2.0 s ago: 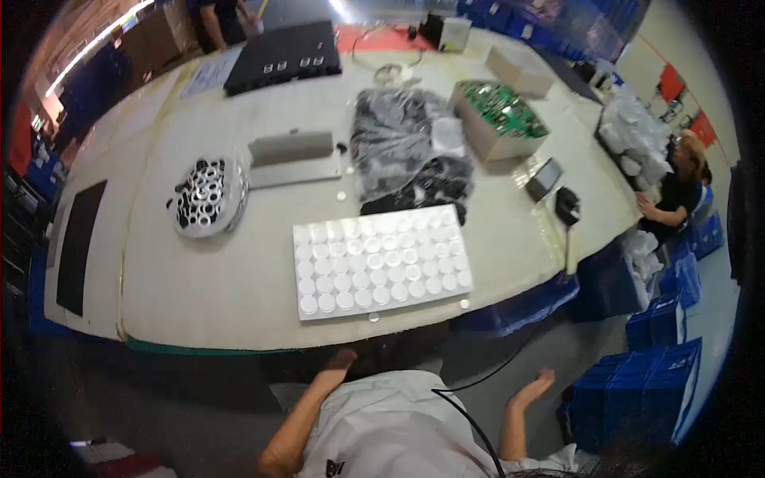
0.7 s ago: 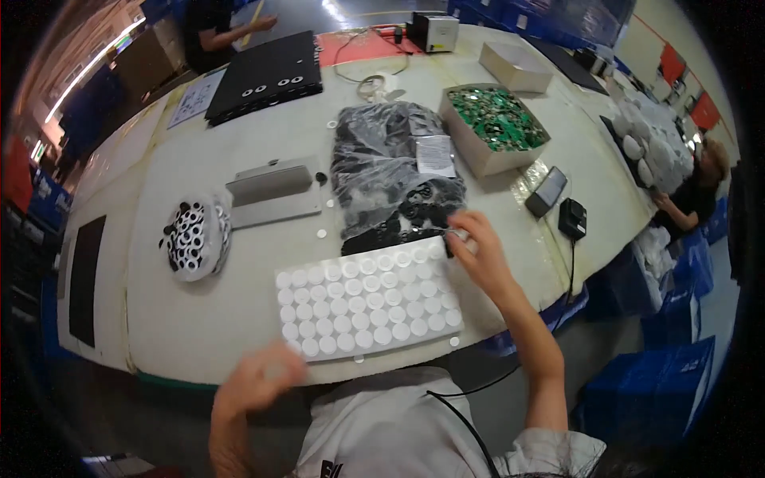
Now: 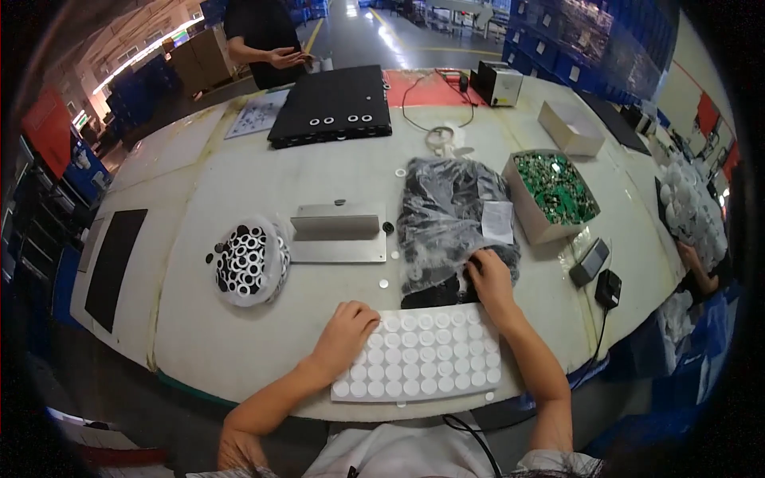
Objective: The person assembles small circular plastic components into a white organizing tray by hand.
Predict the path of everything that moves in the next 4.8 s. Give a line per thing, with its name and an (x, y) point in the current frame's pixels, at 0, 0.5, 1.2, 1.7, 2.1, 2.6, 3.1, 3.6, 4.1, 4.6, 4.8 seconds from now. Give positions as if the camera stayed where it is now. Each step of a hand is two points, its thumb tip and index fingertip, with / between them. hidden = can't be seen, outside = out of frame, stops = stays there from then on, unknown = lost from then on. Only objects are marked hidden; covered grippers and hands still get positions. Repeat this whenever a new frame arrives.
black plastic disc: (388, 227) (388, 227) (388, 227) (388, 227) (388, 227) (391, 222) (416, 213) (423, 263) (398, 289) (381, 298) (382, 303)
black plastic disc: hidden (299, 181) (299, 181) (299, 181) (299, 181) (299, 181) (304, 178) (402, 237) (391, 281) (371, 285) (371, 288)
black plastic disc: hidden hidden (399, 297) (394, 299) (396, 313) (238, 238) hidden hidden hidden hidden hidden
left hand: (374, 325)/(375, 320) (372, 294)/(373, 290) (391, 296)/(397, 296) (386, 306)/(392, 297) (387, 305)/(394, 299) (239, 242)/(235, 236) (304, 177)/(304, 173) (397, 242)/(405, 236) (357, 314)/(360, 306) (357, 287)/(357, 284) (371, 286)/(373, 282)
right hand: (471, 263)/(471, 257) (437, 279)/(442, 265) (398, 301)/(400, 286) (401, 306)/(400, 309) (399, 304)/(401, 311) (394, 224)/(390, 216) (418, 215)/(418, 212) (441, 245)/(426, 257) (397, 268)/(395, 288) (377, 273)/(374, 296) (375, 277)/(369, 294)

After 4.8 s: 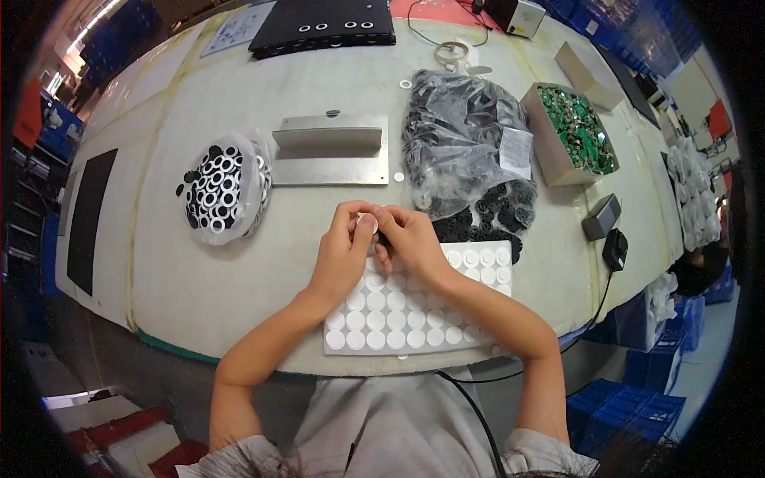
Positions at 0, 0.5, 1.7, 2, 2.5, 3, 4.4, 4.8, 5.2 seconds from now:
black plastic disc: (384, 240) hidden (412, 230) (403, 228) (389, 237) (386, 244) (374, 241) (372, 251) (190, 180)
left hand: (371, 220)/(372, 214) (365, 233)/(371, 213) (212, 176)/(210, 166) (298, 235)/(300, 222) (331, 259)/(333, 249) (332, 261)/(330, 253) (366, 247)/(373, 227) (360, 246)/(368, 238) (187, 182)/(183, 174)
right hand: (376, 208)/(368, 228) (377, 233)/(372, 238) (415, 217)/(401, 208) (417, 213)/(402, 205) (409, 212)/(389, 218) (403, 219)/(385, 226) (384, 244)/(381, 251) (379, 244)/(380, 252) (470, 224)/(472, 205)

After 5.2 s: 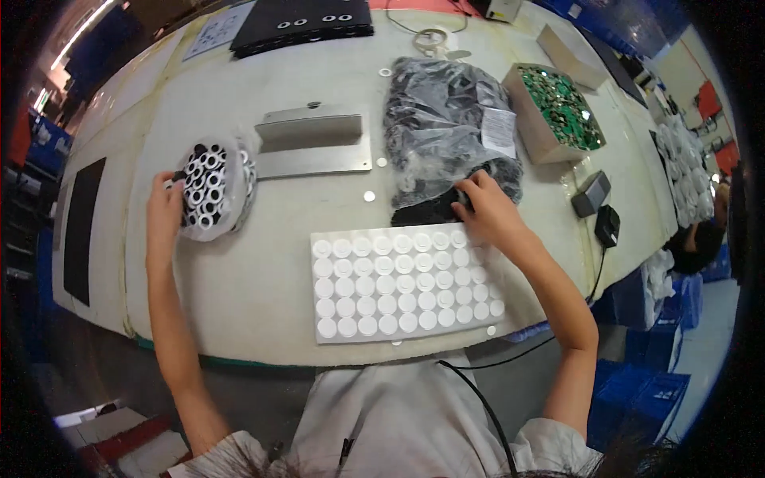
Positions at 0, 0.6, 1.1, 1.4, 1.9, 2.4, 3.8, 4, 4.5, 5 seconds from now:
black plastic disc: hidden (458, 185) (475, 177) (376, 228) (350, 234) (369, 235) hidden hidden hidden hidden
black plastic disc: hidden hidden hidden hidden hidden hidden hidden (441, 172) (377, 229) (378, 227)
left hand: (176, 180)/(172, 173) (322, 269)/(327, 258) (326, 269)/(325, 260) (342, 229)/(342, 223) (345, 218)/(357, 213) (360, 236)/(373, 219) (319, 287)/(324, 275) (323, 282)/(326, 275) (365, 217)/(365, 212) (372, 220)/(375, 213)
right hand: (458, 206)/(459, 187) (461, 190)/(465, 192) (480, 185)/(488, 192) (388, 234)/(391, 235) (353, 224)/(348, 228) (375, 227)/(366, 226) (447, 167)/(440, 171) (437, 179)/(437, 157) (380, 229)/(372, 203) (381, 222)/(374, 210)

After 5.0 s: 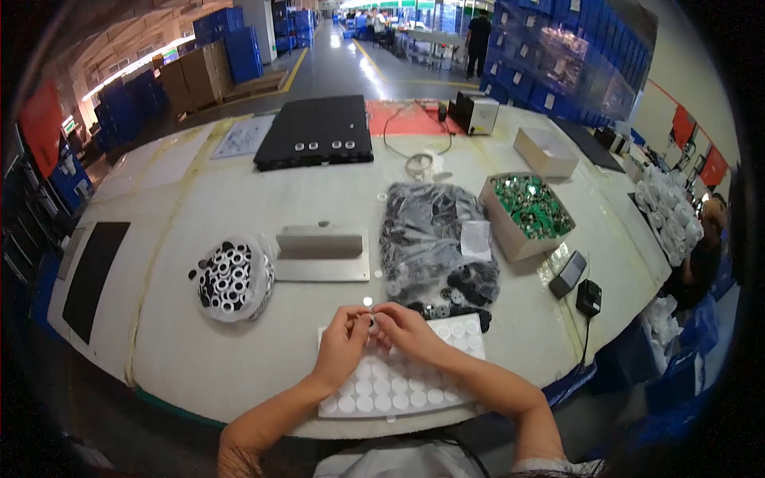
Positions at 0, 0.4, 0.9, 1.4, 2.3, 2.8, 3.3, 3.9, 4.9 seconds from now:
black plastic disc: hidden hidden hidden (437, 306) (380, 291) (360, 315) (363, 321) (347, 321) hidden
left hand: (368, 317)/(370, 312) (370, 325)/(374, 310) (364, 327)/(371, 317) (203, 258)/(198, 250) (342, 368)/(348, 362) (342, 322)/(342, 319) (356, 318)/(362, 313) (335, 318)/(338, 302) (360, 368)/(364, 361)
right hand: (375, 319)/(370, 310) (381, 320)/(378, 327) (379, 323)/(379, 332) (439, 313)/(438, 300) (383, 287)/(374, 281) (365, 316)/(363, 331) (363, 327)/(362, 329) (370, 326)/(367, 331) (426, 288)/(426, 281)

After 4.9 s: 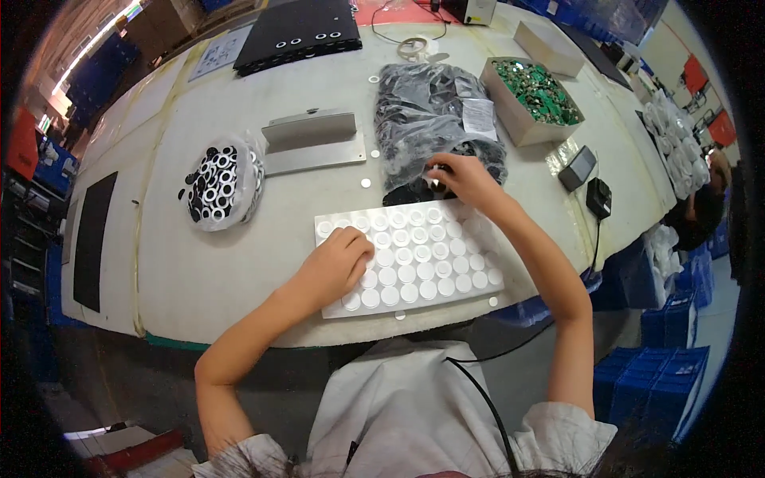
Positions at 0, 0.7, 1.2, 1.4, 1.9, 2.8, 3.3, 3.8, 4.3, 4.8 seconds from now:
black plastic disc: (435, 174) (363, 200) (365, 204) (356, 216) (341, 225) (344, 225) (346, 230) (339, 234) (363, 236) hidden
left hand: (367, 263)/(371, 254) (356, 199)/(363, 194) (358, 215)/(361, 192) (348, 216)/(354, 212) (329, 214)/(342, 218) (334, 219)/(340, 213) (339, 223)/(341, 219) (326, 222)/(327, 215) (355, 226)/(361, 213) (186, 165)/(184, 164)
right hand: (433, 173)/(432, 166) (366, 207)/(365, 221) (374, 210)/(370, 213) (362, 210)/(370, 218) (349, 216)/(357, 224) (353, 222)/(347, 224) (351, 224)/(355, 232) (343, 241)/(342, 237) (370, 231)/(361, 235) (374, 217)/(366, 215)

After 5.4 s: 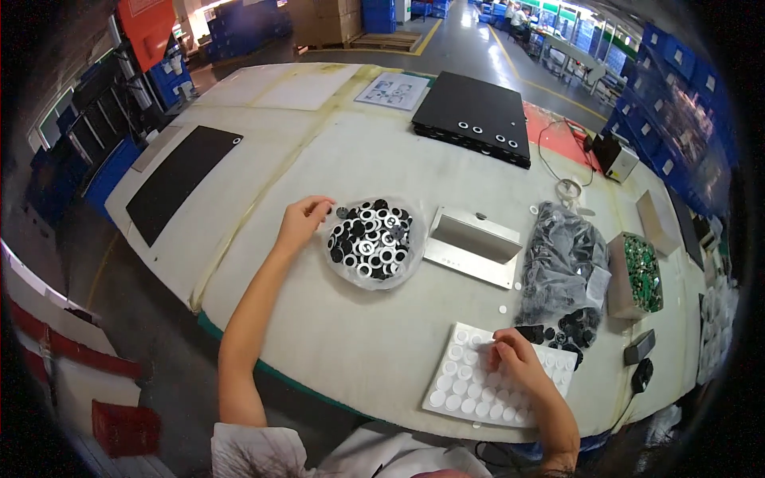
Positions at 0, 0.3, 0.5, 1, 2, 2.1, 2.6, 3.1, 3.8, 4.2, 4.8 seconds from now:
black plastic disc: hidden hidden hidden hidden hidden hidden hidden (551, 314) (509, 337) (507, 343) (507, 328)
black disc with white ring: (237, 140) (237, 140) (237, 140) (237, 140) (255, 138) (308, 166) hidden hidden hidden hidden hidden
left hand: (329, 210)/(335, 207) (334, 211)/(333, 205) (335, 214)/(333, 209) (330, 194)/(331, 189) (253, 139)/(251, 139) (298, 173)/(299, 165) (391, 272)/(399, 266) (481, 334)/(486, 332) (490, 355)/(491, 353) (504, 337)/(508, 332) (504, 332)/(509, 319)
right hand: (499, 346)/(493, 341) (499, 350)/(492, 346) (499, 349)/(492, 347) (503, 352)/(497, 351) (499, 373)/(496, 363) (491, 366)/(491, 356) (550, 342)/(557, 328) (551, 318)/(552, 308) (516, 329)/(513, 321) (515, 335)/(517, 320) (505, 337)/(495, 333)

